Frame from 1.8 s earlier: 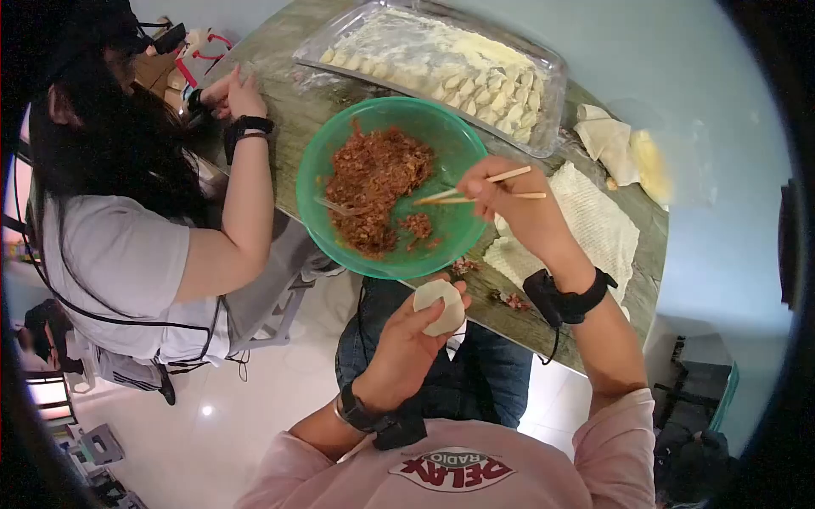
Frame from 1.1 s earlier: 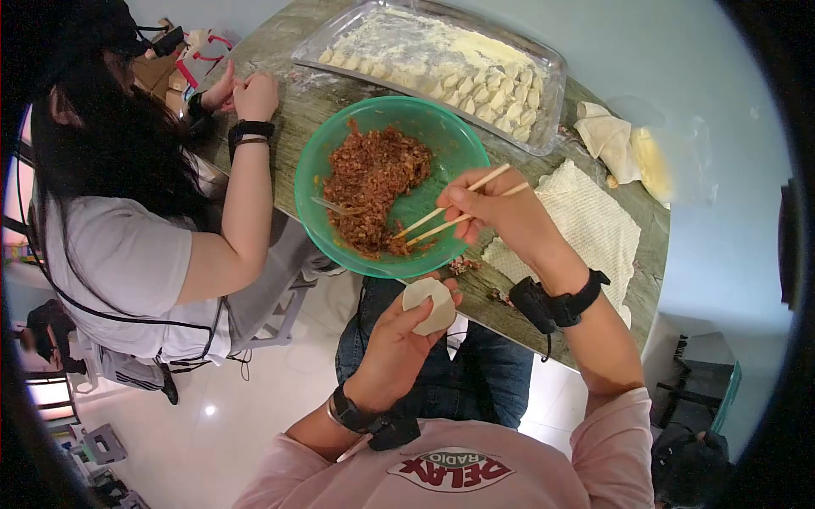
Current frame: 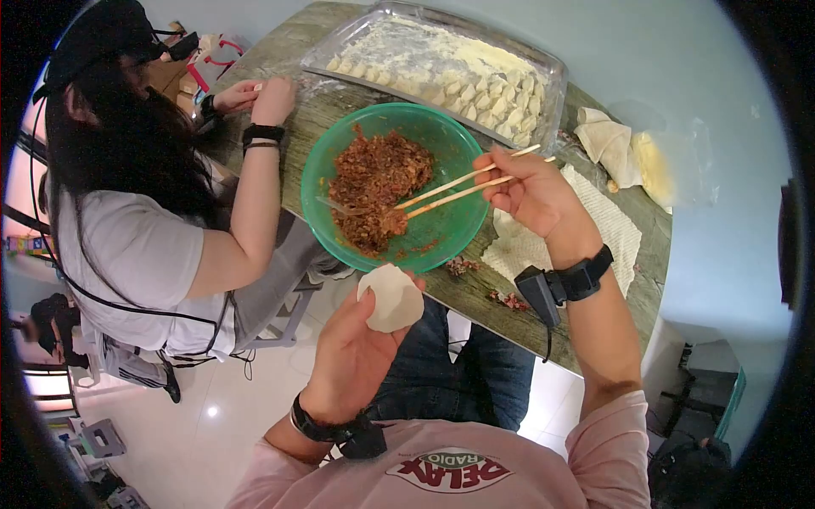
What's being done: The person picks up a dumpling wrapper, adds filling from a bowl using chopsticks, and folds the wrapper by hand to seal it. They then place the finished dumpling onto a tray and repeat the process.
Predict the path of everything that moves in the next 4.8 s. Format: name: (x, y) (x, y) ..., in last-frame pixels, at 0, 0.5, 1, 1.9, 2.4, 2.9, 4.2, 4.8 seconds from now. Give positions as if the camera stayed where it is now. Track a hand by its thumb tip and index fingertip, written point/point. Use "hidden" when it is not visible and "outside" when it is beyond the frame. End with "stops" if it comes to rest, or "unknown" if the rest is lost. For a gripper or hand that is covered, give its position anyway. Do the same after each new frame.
pair of wooden chopsticks: (469, 186) (524, 273) (566, 293) (568, 310) (535, 236) (440, 247) (443, 253) (443, 253)
round white dumpling wrapper: (390, 299) (427, 273) (477, 312) (460, 315) (451, 317) (430, 319) (526, 346) (529, 353)
left hand: (365, 289)/(396, 270) (384, 254)/(430, 237) (442, 286)/(486, 275) unknown
right hand: (495, 148)/(478, 168) (552, 268)/(528, 270) (621, 259)/(594, 281) (617, 276)/(590, 298) (597, 206)/(554, 226) (457, 267)/(445, 250) (542, 367)/(551, 336) (546, 358)/(550, 348)

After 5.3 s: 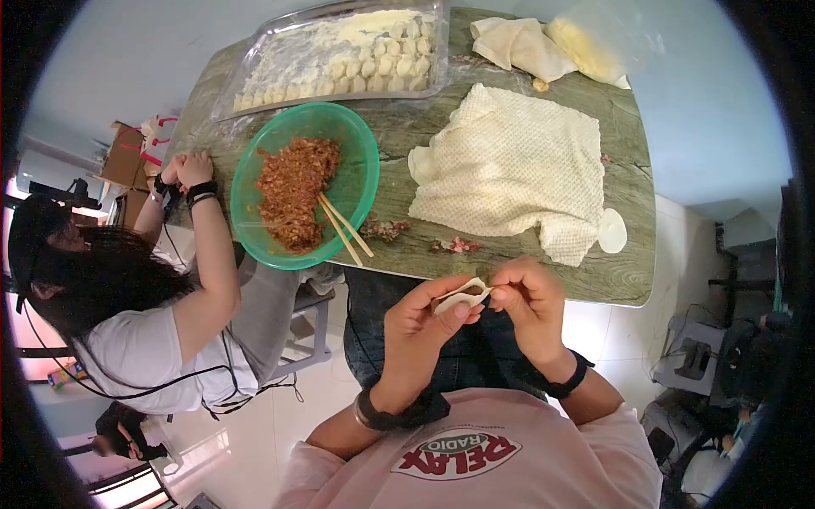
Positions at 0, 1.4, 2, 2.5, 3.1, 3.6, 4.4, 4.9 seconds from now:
round white dumpling wrapper: (462, 298) (468, 296) (471, 306) (473, 307) (471, 310) (472, 311) (454, 306) (453, 302)
left hand: (466, 304)/(466, 276) (468, 311)/(464, 276) (448, 308)/(448, 291) (459, 308)/(454, 295) (462, 307)/(457, 294) (462, 307)/(457, 297) (429, 279)/(465, 260) (431, 282)/(462, 277)
right hand: (494, 291)/(493, 279) (489, 298)/(474, 275) (486, 303)/(473, 290) (486, 303)/(473, 290) (480, 311)/(472, 294) (476, 312)/(471, 291) (470, 301)/(457, 292) (472, 294)/(468, 273)

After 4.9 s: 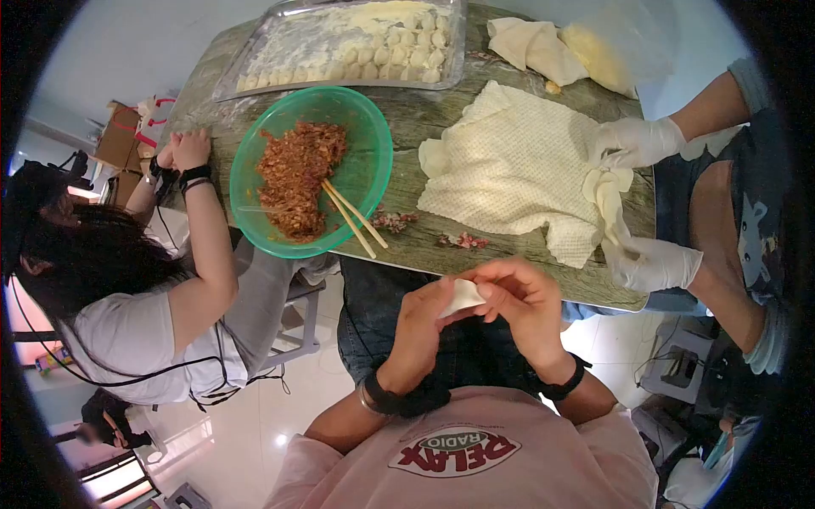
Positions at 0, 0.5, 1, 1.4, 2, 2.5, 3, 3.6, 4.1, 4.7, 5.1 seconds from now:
round white dumpling wrapper: (462, 298) (470, 294) (471, 317) (469, 295) (467, 267) (467, 136) (320, 22) (325, 67) (331, 66) stops
left hand: (442, 277)/(470, 273) (441, 269)/(478, 274) (454, 283)/(485, 292) (432, 269)/(477, 278) (484, 325)/(454, 220) (435, 281)/(433, 235) (437, 264)/(435, 226) (442, 261)/(438, 222) (441, 259)/(438, 223) (439, 255)/(435, 220) (433, 252)/(431, 223)
right hand: (484, 290)/(480, 269) (486, 258)/(442, 272) (472, 285)/(451, 285) (482, 274)/(456, 257) (474, 288)/(458, 253) (439, 155)/(434, 124) (305, 28)/(308, 27) (325, 70)/(315, 69) (323, 63)/(323, 65) (319, 55)/(311, 58) (391, 94)/(385, 84)

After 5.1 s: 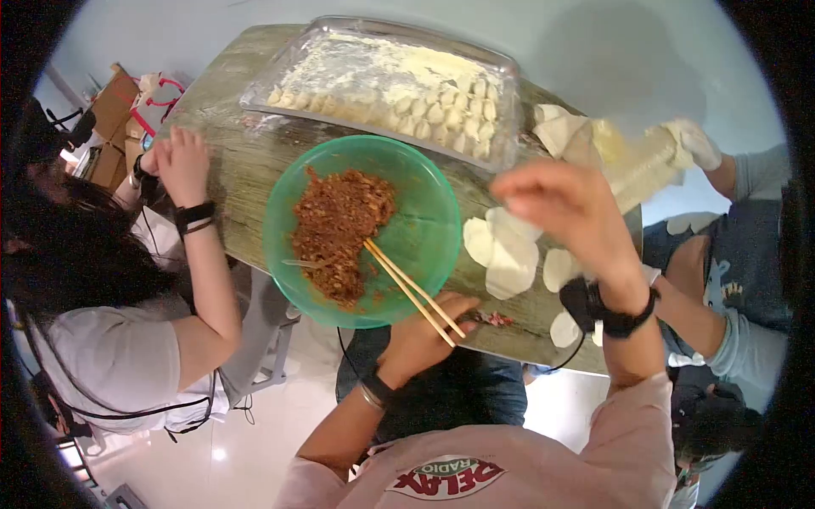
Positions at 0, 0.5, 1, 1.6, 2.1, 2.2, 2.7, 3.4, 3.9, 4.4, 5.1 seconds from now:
pair of wooden chopsticks: (413, 290) (413, 290) (413, 290) (413, 290) (413, 290) (413, 290) (420, 236) (422, 259) (426, 251) (441, 229) (499, 349)
round white dumpling wrapper: (565, 330) (565, 330) (555, 352) (534, 355) (484, 335) (475, 339) (420, 357) (409, 353) (387, 361) (377, 356) (413, 313)
left hand: (474, 329)/(475, 303) (503, 333)/(509, 317) (531, 338)/(536, 323) (533, 348)/(536, 329) (483, 337)/(486, 316) (472, 335)/(475, 317) (396, 328)/(437, 320) (410, 348)/(419, 330) (380, 366)/(394, 339) (377, 363)/(387, 334) (362, 312)/(416, 288)
right hand: (515, 206)/(505, 190) (569, 350)/(581, 324) (562, 358)/(568, 338) (552, 353)/(551, 340) (496, 315)/(495, 289) (469, 319)/(456, 293) (402, 238)/(404, 241) (409, 263)/(407, 269) (430, 225)/(418, 244) (473, 202)/(450, 216) (522, 393)/(520, 364)

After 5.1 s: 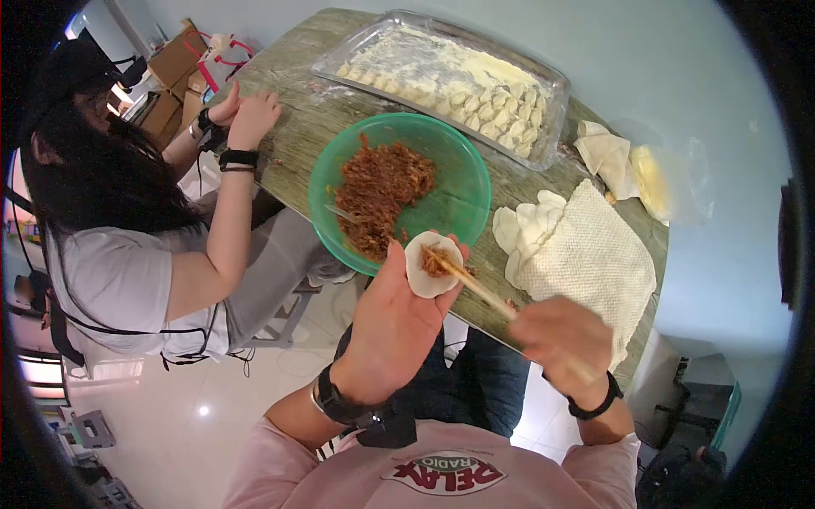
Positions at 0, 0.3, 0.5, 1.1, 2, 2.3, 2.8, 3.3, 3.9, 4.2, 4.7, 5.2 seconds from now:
pair of wooden chopsticks: (507, 310) (545, 321) (560, 304) (564, 309) (569, 320) (565, 314) (552, 268) (431, 247) (430, 261) stops
round white dumpling wrapper: (433, 265) (456, 287) (470, 302) (480, 326) (486, 339) (482, 338) (466, 327) (450, 337) (481, 337) (505, 341) (515, 352) (522, 355)
left hand: (388, 244)/(441, 235) (415, 262)/(464, 258) (440, 278)/(479, 275) (459, 300)/(495, 301) (468, 308)/(504, 314) (467, 308)/(500, 314) (447, 305)/(476, 305) (433, 317)/(459, 315) (484, 352)/(488, 319) (511, 352)/(511, 323) (519, 364)/(523, 336) (523, 362)/(526, 343)
right hand: (522, 349)/(525, 321) (555, 364)/(558, 338) (620, 289)/(588, 294) (614, 281)/(589, 293) (618, 283)/(599, 296) (622, 280)/(599, 292) (611, 247)/(582, 255) (424, 263)/(415, 249) (526, 328)/(529, 309) (526, 358)/(535, 338) (529, 357)/(537, 345) (540, 360)/(540, 350)

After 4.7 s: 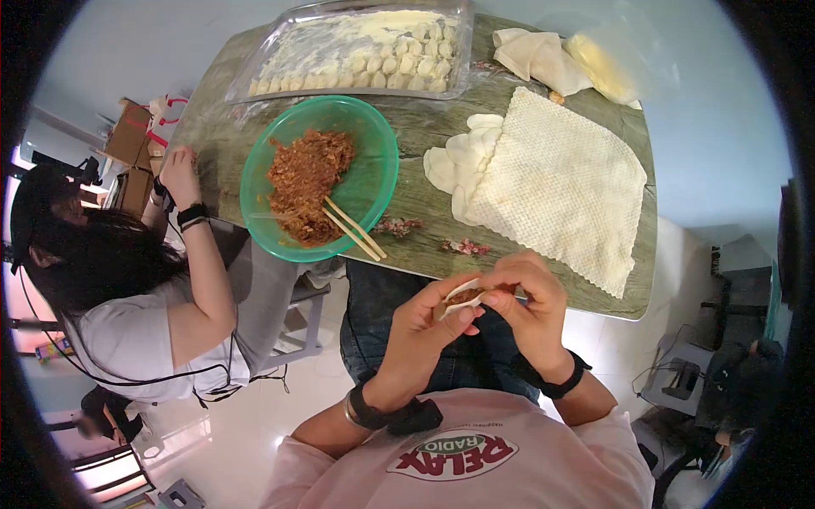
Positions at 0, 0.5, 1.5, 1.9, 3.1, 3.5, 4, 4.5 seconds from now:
round white dumpling wrapper: (463, 298) (473, 300) (474, 299) (472, 296) (485, 303) (486, 304) (490, 302) (473, 311)
left hand: (470, 310)/(473, 277) (472, 307)/(478, 284) (475, 308)/(473, 278) (473, 304)/(472, 276) (463, 307)/(462, 294) (470, 307)/(465, 296) (472, 304)/(469, 295) (496, 328)/(486, 253)
right hand: (482, 300)/(487, 283) (495, 300)/(496, 288) (491, 302)/(495, 292) (489, 302)/(487, 283) (500, 307)/(498, 290) (496, 309)/(496, 291) (495, 304)/(496, 291) (496, 300)/(493, 292)

